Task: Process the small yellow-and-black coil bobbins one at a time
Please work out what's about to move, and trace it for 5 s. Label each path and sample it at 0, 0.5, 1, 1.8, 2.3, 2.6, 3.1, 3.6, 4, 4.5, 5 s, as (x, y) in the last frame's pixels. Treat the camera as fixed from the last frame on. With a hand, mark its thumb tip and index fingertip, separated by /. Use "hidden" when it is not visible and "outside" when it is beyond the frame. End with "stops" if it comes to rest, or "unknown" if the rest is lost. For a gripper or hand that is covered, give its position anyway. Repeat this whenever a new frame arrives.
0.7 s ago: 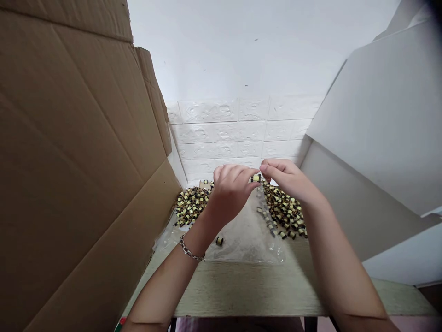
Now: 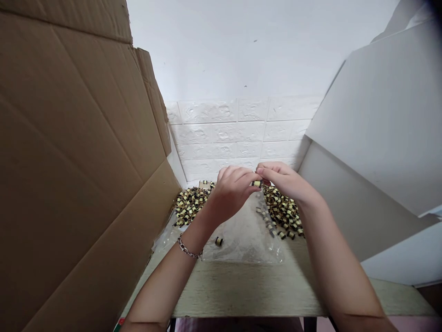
small yellow-and-black coil bobbin: (257, 183) (256, 186) (247, 178) (252, 175) (255, 173) (254, 173) (251, 185) (244, 176) (247, 173) (251, 175) (254, 174)
left hand: (260, 189)/(259, 181) (256, 192)/(256, 185) (250, 182)/(246, 179) (258, 181)/(254, 173) (254, 175)/(258, 172) (250, 173)/(259, 176) (257, 191)/(255, 189) (247, 177)/(246, 175) (251, 180)/(250, 170) (256, 181)/(257, 172) (253, 174)/(259, 177)
right hand: (257, 170)/(265, 182) (258, 178)/(269, 186) (250, 173)/(263, 183) (257, 168)/(270, 182) (259, 168)/(268, 182) (260, 165)/(271, 179) (253, 177)/(266, 185) (249, 171)/(254, 181) (255, 170)/(267, 181) (260, 167)/(274, 182) (262, 167)/(273, 182)

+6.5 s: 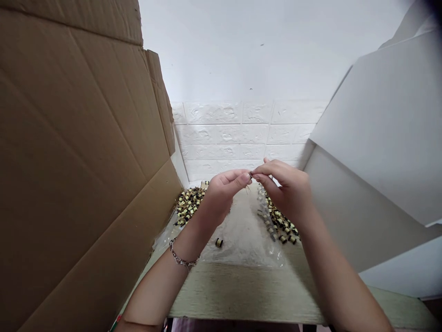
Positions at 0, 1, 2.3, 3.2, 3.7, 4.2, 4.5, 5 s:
left hand: (250, 175)/(258, 181) (244, 170)/(248, 169) (253, 179)/(255, 189) (246, 174)/(250, 184) (253, 179)/(252, 170) (257, 182)/(241, 168) (252, 181)/(240, 166) (251, 176)/(242, 168)
right hand: (257, 176)/(253, 180) (263, 172)/(260, 176) (261, 176)/(273, 189) (254, 173)/(259, 185) (256, 164)/(260, 176) (252, 168)/(256, 179) (252, 168)/(257, 180) (254, 167)/(253, 179)

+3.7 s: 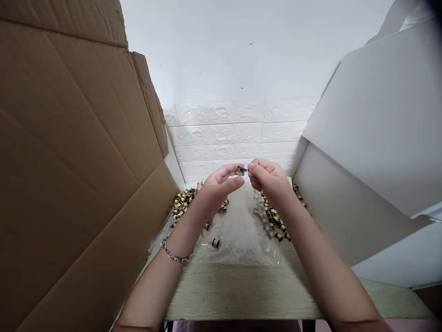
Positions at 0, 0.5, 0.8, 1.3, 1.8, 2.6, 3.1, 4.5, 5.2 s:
small yellow-and-black coil bobbin: (240, 172) (238, 173) (237, 174) (236, 171) (237, 171) (243, 174) (244, 184) (249, 174) (240, 174)
left hand: (244, 178)/(244, 170) (249, 181)/(233, 168) (245, 180)/(232, 166) (243, 176)/(234, 168) (241, 175)/(238, 168) (243, 175)/(247, 178) (243, 180)/(249, 187) (253, 188)/(239, 174) (246, 180)/(245, 169)
right hand: (248, 163)/(252, 175) (244, 167)/(248, 178) (243, 167)/(249, 179) (245, 166)/(245, 178) (243, 168)/(244, 180) (248, 172)/(250, 185) (251, 177)/(258, 189) (257, 165)/(263, 180) (249, 171)/(255, 184)

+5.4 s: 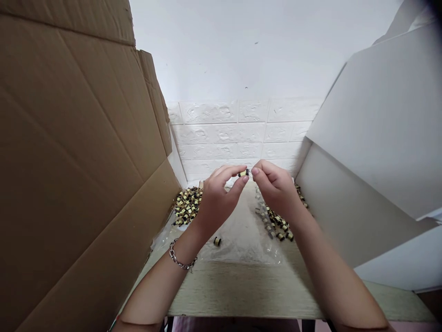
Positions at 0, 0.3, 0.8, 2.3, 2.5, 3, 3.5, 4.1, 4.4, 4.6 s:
small yellow-and-black coil bobbin: (243, 172) (242, 173) (246, 173) (250, 183) (247, 178) (245, 177) (245, 175) (244, 175) (246, 175) (248, 176)
left hand: (247, 178)/(249, 168) (247, 178)/(249, 169) (247, 176)/(252, 170) (248, 182)/(249, 172) (260, 198)/(246, 166) (249, 182)/(242, 169) (248, 180)/(246, 173) (248, 180)/(246, 175) (249, 180)/(247, 175) (250, 181)/(251, 181)
right hand: (253, 169)/(258, 183) (250, 172)/(253, 185) (253, 171)/(261, 186) (260, 172)/(267, 188) (257, 168)/(265, 185) (255, 170)/(265, 186) (255, 170)/(264, 186) (254, 174)/(259, 191) (257, 174)/(257, 193) (255, 173)/(256, 189)

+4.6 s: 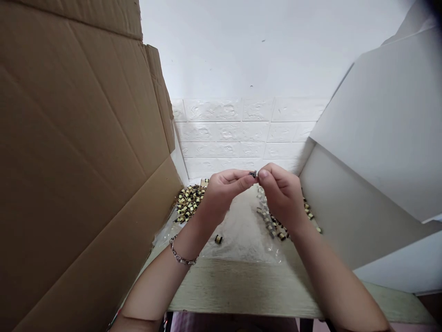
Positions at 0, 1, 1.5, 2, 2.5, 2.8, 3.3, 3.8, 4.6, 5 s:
small yellow-and-black coil bobbin: (253, 174) (247, 182) (248, 177) (247, 177) (250, 178) (251, 179) (254, 181) (252, 177) stops
left hand: (256, 179)/(257, 179) (258, 181)/(248, 154) (253, 181)/(247, 173) (249, 180)/(246, 173) (256, 183)/(253, 177) (258, 185)/(256, 178) (250, 174)/(257, 186) (252, 176)/(254, 183) (251, 176)/(257, 177) (252, 177)/(255, 177)
right hand: (261, 171)/(261, 188) (254, 179)/(266, 188) (255, 177)/(267, 187) (257, 180)/(264, 188) (260, 180)/(269, 190) (262, 183)/(269, 194) (261, 182)/(267, 193) (260, 180)/(254, 181) (257, 178)/(250, 179) (257, 178)/(250, 180)

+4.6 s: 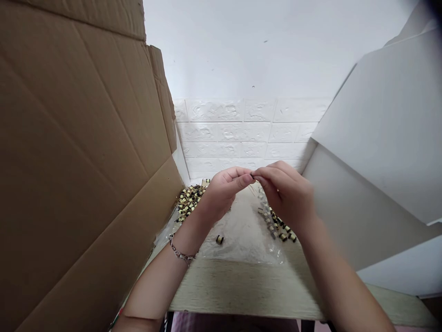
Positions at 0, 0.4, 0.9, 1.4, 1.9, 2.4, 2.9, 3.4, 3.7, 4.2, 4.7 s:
small yellow-and-black coil bobbin: (252, 175) (252, 176) (255, 181) (255, 182) (255, 184) (254, 184) (255, 184) (255, 183) (254, 182) stops
left hand: (254, 176)/(260, 177) (255, 177)/(258, 178) (251, 172)/(262, 184) (247, 172)/(260, 184) (251, 177)/(262, 188) (249, 177)/(263, 186) (253, 178)/(263, 185) (253, 177)/(262, 186) (248, 174)/(258, 186) (247, 173)/(257, 183) (247, 172)/(255, 182)
right hand: (260, 178)/(252, 179) (260, 178)/(253, 180) (266, 179)/(262, 175) (267, 181)/(262, 177) (268, 183)/(260, 182) (269, 184)/(259, 183) (270, 183)/(259, 183) (270, 182)/(261, 183) (269, 182)/(259, 177) (262, 185)/(254, 179) (260, 187)/(260, 176)

